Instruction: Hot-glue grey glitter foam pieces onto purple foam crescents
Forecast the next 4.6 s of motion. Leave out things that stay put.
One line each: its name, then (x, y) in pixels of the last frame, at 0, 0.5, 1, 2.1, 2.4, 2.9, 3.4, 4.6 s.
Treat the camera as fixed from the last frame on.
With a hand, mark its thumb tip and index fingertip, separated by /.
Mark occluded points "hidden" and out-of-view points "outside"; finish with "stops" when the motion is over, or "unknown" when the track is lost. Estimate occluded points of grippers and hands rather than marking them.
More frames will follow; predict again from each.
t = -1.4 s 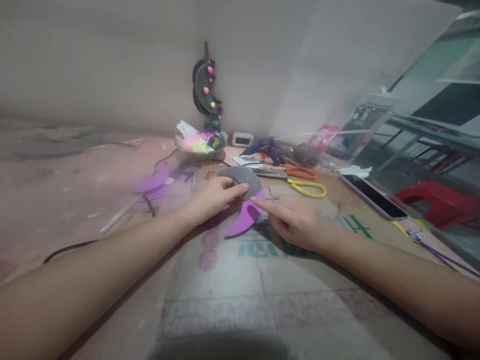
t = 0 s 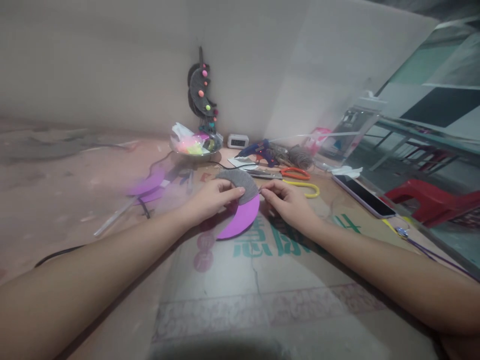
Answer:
right hand: (262, 191)/(261, 196) (262, 189)/(260, 195) (277, 180)/(273, 175) (256, 198)/(259, 205) (257, 195)/(261, 206) (259, 192)/(264, 205) (255, 196)/(259, 206) (254, 196)/(257, 206)

